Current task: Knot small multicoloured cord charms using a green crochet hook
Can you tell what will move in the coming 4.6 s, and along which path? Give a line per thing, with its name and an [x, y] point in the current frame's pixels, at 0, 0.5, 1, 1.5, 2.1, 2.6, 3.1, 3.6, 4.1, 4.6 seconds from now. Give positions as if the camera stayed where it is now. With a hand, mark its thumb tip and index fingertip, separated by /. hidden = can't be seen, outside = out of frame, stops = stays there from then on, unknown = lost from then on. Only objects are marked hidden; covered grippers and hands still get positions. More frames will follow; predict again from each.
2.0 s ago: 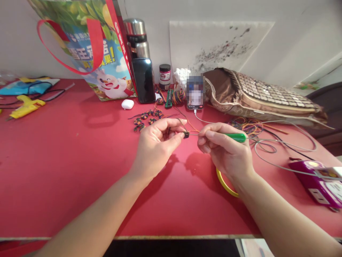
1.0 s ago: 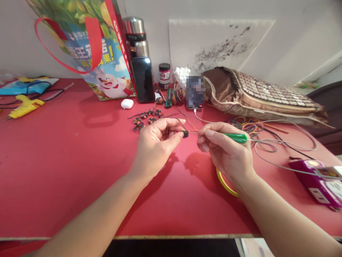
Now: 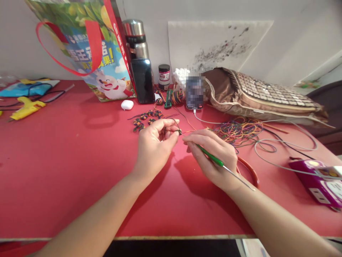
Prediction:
green crochet hook: [210, 156] [214, 138] [213, 149] [221, 135] [219, 142] [222, 135] stops
small dark cord charm: [180, 133] [179, 131] [181, 132] [187, 133] [191, 136] [191, 137] [189, 137] [188, 136] [186, 134] [186, 134]
left hand: [181, 132]/[180, 124] [178, 133]/[180, 125] [185, 133]/[180, 122] [189, 135]/[187, 120] [196, 140]/[191, 122] [191, 141]/[190, 124] [190, 139]/[190, 124] [189, 137]/[188, 121] [187, 134]/[186, 122] [188, 132]/[185, 127]
right hand: [191, 144]/[181, 143] [193, 131]/[189, 133] [193, 140]/[182, 140] [204, 128]/[200, 130] [195, 136]/[191, 131] [200, 132]/[200, 129] [203, 134]/[202, 132] [204, 133]/[201, 131] [201, 130]/[200, 130] [202, 131]/[200, 130]

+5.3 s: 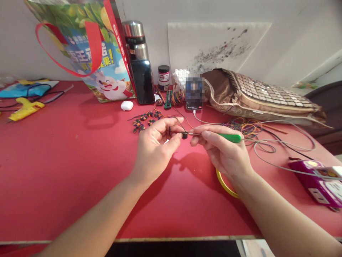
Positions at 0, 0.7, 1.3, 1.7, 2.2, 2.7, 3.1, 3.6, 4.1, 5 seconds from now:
green crochet hook: [223, 136] [219, 143] [220, 140] [210, 159] [211, 143] [213, 149] [217, 143] [220, 143] [221, 144] [225, 141]
left hand: [185, 134]/[183, 129] [180, 134]/[181, 125] [178, 135]/[182, 131] [174, 135]/[184, 133] [172, 135]/[183, 132] [175, 133]/[179, 126] [184, 133]/[181, 120] [186, 132]/[179, 119] [186, 134]/[182, 123] [187, 136]/[183, 123]
right hand: [200, 133]/[197, 131] [195, 136]/[188, 133] [195, 134]/[193, 134] [190, 147]/[178, 145] [188, 137]/[182, 138] [190, 141]/[178, 138] [193, 138]/[186, 133] [199, 134]/[189, 130] [198, 135]/[189, 130] [202, 135]/[199, 133]

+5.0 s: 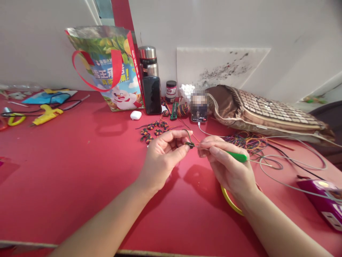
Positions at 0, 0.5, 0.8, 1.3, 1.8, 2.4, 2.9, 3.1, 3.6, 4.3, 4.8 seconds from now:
small dark cord charm: [190, 145] [189, 143] [190, 144] [191, 144] [194, 146] [192, 147] [194, 148] [194, 149] [196, 150] [196, 151] [193, 146]
left hand: [194, 148]/[190, 136] [190, 146]/[190, 135] [186, 146]/[195, 142] [191, 146]/[196, 139] [195, 144]/[194, 134] [193, 146]/[195, 141] [196, 146]/[193, 137] [197, 147]/[193, 139] [199, 150]/[195, 138] [200, 149]/[195, 139] [195, 146]/[194, 141]

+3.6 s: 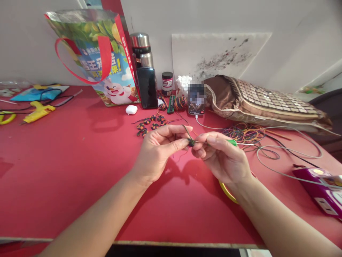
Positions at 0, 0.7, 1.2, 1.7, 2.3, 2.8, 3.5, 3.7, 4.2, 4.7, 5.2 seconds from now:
green crochet hook: [223, 143] [227, 142] [229, 146] [228, 144] [226, 144] [225, 145] [224, 142] [225, 146] [228, 142] [221, 160] [224, 148]
small dark cord charm: [191, 143] [191, 144] [188, 139] [188, 142] [185, 139] [186, 137] [189, 142] [189, 143] [187, 141] [185, 137] [185, 137]
left hand: [194, 142]/[190, 131] [195, 142]/[190, 132] [190, 139]/[189, 134] [191, 139]/[190, 132] [188, 137]/[189, 130] [191, 138]/[186, 125] [193, 143]/[193, 129] [194, 144]/[194, 130] [191, 142]/[190, 128] [190, 138]/[185, 128] [188, 138]/[185, 126]
right hand: [205, 137]/[201, 140] [208, 138]/[205, 141] [206, 139]/[203, 141] [207, 138]/[204, 140] [204, 138]/[200, 141] [206, 144]/[202, 139] [211, 139]/[204, 140] [213, 142]/[203, 144] [209, 140]/[205, 138] [198, 151]/[187, 146] [203, 143]/[200, 139]

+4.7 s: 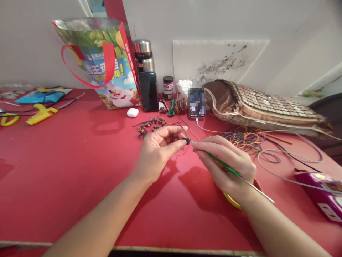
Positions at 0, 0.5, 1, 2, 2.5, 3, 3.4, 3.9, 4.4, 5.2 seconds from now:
green crochet hook: [222, 164] [225, 151] [234, 152] [233, 151] [231, 150] [226, 148] [227, 159] [224, 149] [234, 149] [236, 149]
small dark cord charm: [186, 141] [186, 141] [187, 142] [188, 141] [189, 142] [191, 144] [192, 145] [192, 145] [198, 155] [196, 152]
left hand: [191, 141]/[186, 131] [190, 141]/[186, 130] [191, 142]/[188, 133] [192, 142]/[188, 123] [194, 143]/[190, 124] [195, 148]/[193, 127] [198, 149]/[195, 135] [195, 148]/[193, 129] [201, 158]/[205, 139] [199, 154]/[201, 137]
right hand: [199, 154]/[189, 149] [205, 146]/[201, 142] [210, 146]/[207, 146] [212, 142]/[208, 143] [212, 141]/[208, 143] [210, 139]/[205, 141] [203, 147]/[195, 145] [211, 142]/[205, 142] [227, 127]/[216, 153] [224, 128]/[218, 154]

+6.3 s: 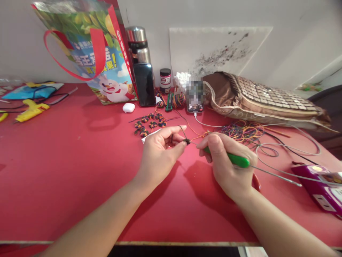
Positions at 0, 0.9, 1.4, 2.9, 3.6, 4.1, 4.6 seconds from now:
green crochet hook: [229, 157] [205, 173] [212, 149] [203, 171] [208, 162] [222, 151] [225, 141]
small dark cord charm: [187, 141] [185, 142] [183, 137] [180, 132] [178, 135] [181, 143] [184, 149]
left hand: [190, 142]/[188, 128] [186, 145]/[185, 129] [188, 136]/[182, 122] [178, 132]/[183, 118] [178, 134]/[187, 122] [182, 140]/[198, 131] [184, 147]/[203, 143]
right hand: [209, 136]/[197, 153] [185, 151]/[185, 160] [198, 138]/[193, 140] [182, 153]/[180, 144] [190, 149]/[184, 148] [195, 143]/[197, 153] [202, 130]/[204, 150]

